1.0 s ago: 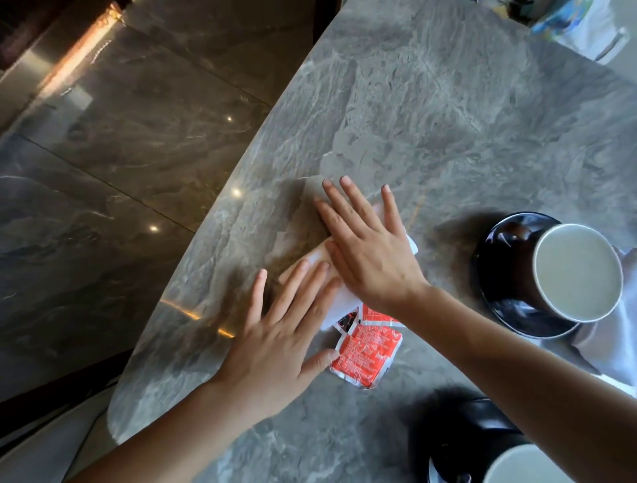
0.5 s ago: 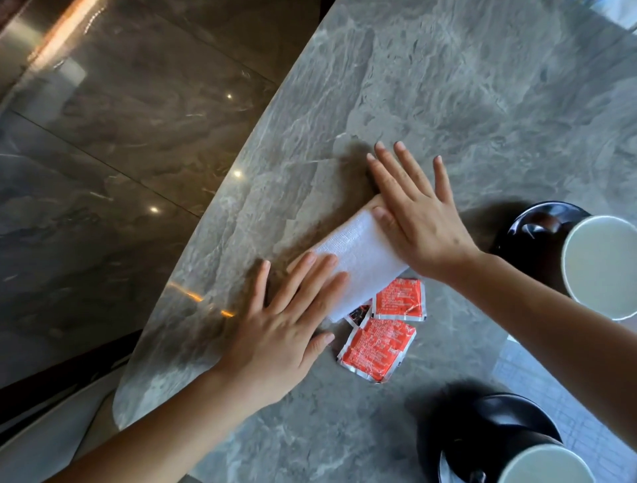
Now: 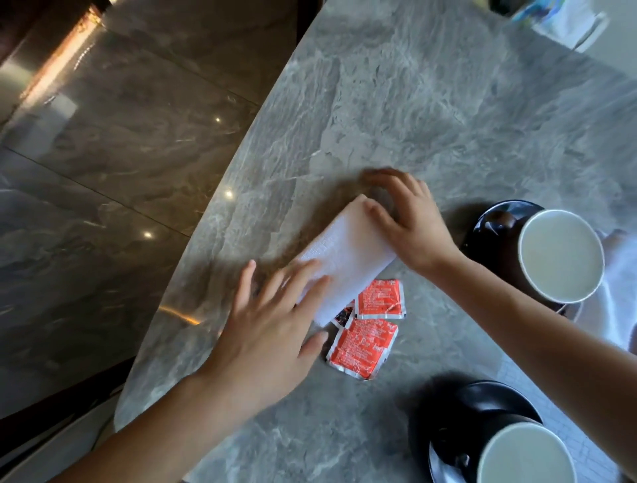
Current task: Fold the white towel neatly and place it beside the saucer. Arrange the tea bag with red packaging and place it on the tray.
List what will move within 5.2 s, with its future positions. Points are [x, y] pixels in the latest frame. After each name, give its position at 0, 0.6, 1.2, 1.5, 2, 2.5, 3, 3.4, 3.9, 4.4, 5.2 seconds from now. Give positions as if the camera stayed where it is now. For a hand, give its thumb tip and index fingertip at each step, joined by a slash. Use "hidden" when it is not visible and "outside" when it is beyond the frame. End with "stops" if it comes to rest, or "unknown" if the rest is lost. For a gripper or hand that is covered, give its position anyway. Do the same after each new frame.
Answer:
folded white towel: [344, 257] [354, 256] outside outside outside outside outside stops
red tea bag packet: [380, 299] [380, 299] [380, 299] [380, 299] [380, 299] [380, 299] [380, 299] [380, 299] [382, 299] [360, 289] [260, 323]
red tea bag packet: [358, 351] [358, 351] [358, 351] [358, 351] [358, 351] [358, 351] [358, 351] [358, 351] [351, 362] [295, 318] [248, 351]
left hand: [320, 331]/[324, 282] [322, 271]/[325, 223] [589, 348]/[602, 311] outside outside outside outside [335, 368]/[347, 373] [352, 353]/[338, 339] [288, 317]/[283, 309] [257, 300]/[257, 285]
right hand: [365, 201]/[365, 181] [371, 234]/[385, 203] outside outside [602, 436]/[603, 391] [579, 437]/[572, 402] [579, 433]/[562, 395] [470, 363]/[454, 347] [380, 314]/[374, 274] [356, 286]/[364, 275] [351, 357]/[364, 301]

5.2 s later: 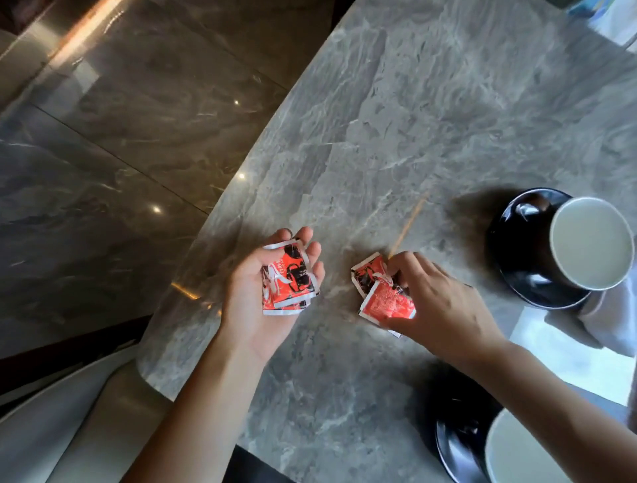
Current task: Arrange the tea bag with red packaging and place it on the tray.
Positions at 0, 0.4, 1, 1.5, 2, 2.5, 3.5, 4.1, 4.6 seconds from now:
red tea bag packet: [291, 272] [320, 278] hidden hidden hidden hidden hidden hidden hidden
red tea bag packet: [277, 297] [311, 308] hidden hidden hidden hidden hidden hidden hidden
red tea bag packet: [388, 305] [397, 259] [308, 292] [305, 283] hidden hidden hidden hidden hidden
red and black tea bag packet: [369, 274] [369, 274] [377, 284] [379, 279] [310, 292] [311, 297] [471, 307] outside outside
left hand: [289, 250]/[291, 236] [314, 230]/[338, 233] [324, 256]/[327, 247] [295, 231]/[334, 242] [290, 237]/[338, 249] [293, 234]/[334, 237] [452, 294]/[488, 285] outside outside
right hand: [370, 321]/[388, 269] [385, 264]/[390, 242] [381, 293]/[378, 248] [398, 270]/[384, 264] [313, 318]/[301, 261] [298, 337]/[296, 240] [496, 310]/[486, 277] outside outside

